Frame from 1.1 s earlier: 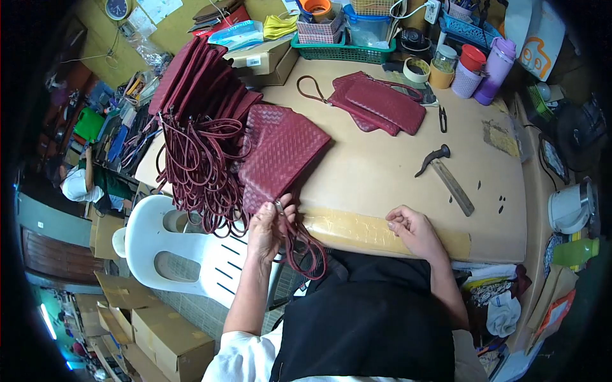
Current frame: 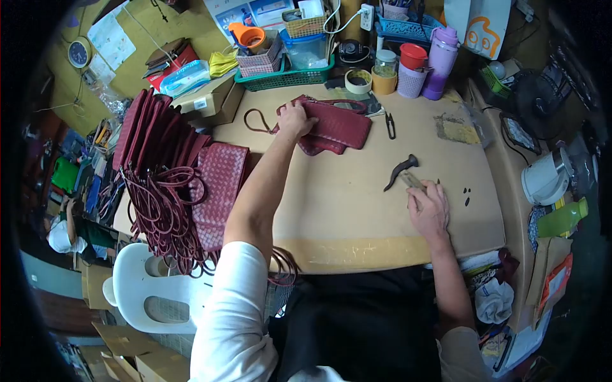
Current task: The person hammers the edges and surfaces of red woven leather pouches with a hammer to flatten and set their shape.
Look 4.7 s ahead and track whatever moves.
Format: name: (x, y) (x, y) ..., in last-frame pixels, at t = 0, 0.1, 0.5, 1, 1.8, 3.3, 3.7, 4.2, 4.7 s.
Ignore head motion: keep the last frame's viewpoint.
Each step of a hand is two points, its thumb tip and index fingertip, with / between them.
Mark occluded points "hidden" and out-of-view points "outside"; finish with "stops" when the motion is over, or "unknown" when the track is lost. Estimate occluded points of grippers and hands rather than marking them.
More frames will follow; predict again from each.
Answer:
red woven leather pouch with wrist strap: (334, 124) (334, 125) (335, 116) (337, 234) (342, 241) (331, 233) (336, 230) stops
hammer with wooden handle: (415, 184) (413, 185) (414, 185) (419, 192) (419, 192) (409, 213) (416, 215) (400, 212) (358, 198)
left hand: (315, 119)/(299, 105) (316, 122)/(298, 108) (306, 96)/(308, 93) (290, 210)/(283, 189) (290, 227)/(288, 226) (356, 267)/(367, 247) (364, 259)/(372, 241) (368, 257)/(373, 236) (335, 254)/(337, 232)
right hand: (414, 197)/(413, 189) (410, 199)/(411, 191) (413, 196)/(416, 188) (380, 212)/(379, 201) (385, 228)/(381, 224) (398, 205)/(398, 207) (398, 211)/(409, 208) (384, 210)/(394, 207) (342, 201)/(352, 193)

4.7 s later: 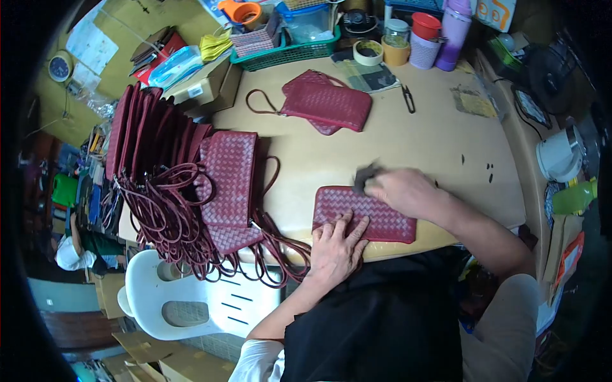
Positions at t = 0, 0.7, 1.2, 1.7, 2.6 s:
red woven leather pouch with wrist strap: (364, 214) (363, 214) (365, 214) (369, 214) (362, 184)
hammer with wooden handle: (392, 182) (338, 155) (387, 163) (444, 190) (453, 201)
right hand: (372, 186)/(380, 175) (319, 172)/(328, 160) (357, 177)/(370, 169) (420, 186)/(430, 184) (436, 188)/(440, 190)

